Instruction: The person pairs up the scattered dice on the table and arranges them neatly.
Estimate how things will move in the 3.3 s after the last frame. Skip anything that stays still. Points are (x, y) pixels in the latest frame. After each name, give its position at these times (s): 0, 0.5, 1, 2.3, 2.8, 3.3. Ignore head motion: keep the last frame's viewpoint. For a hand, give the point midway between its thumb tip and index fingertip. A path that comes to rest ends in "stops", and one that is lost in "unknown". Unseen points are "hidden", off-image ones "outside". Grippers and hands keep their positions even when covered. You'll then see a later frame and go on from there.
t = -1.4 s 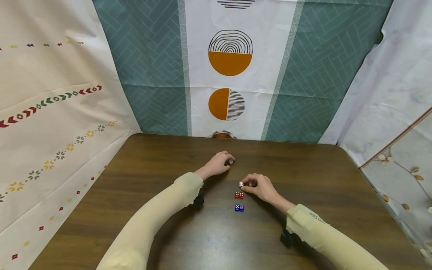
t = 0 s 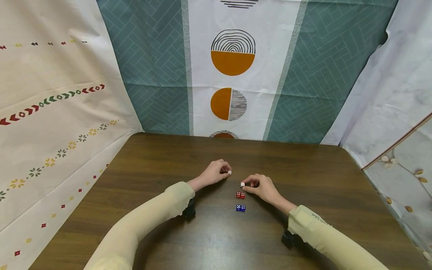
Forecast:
white die: (229, 173) (231, 177) (237, 183) stops
left hand: (228, 174) (230, 179) (235, 185) stops

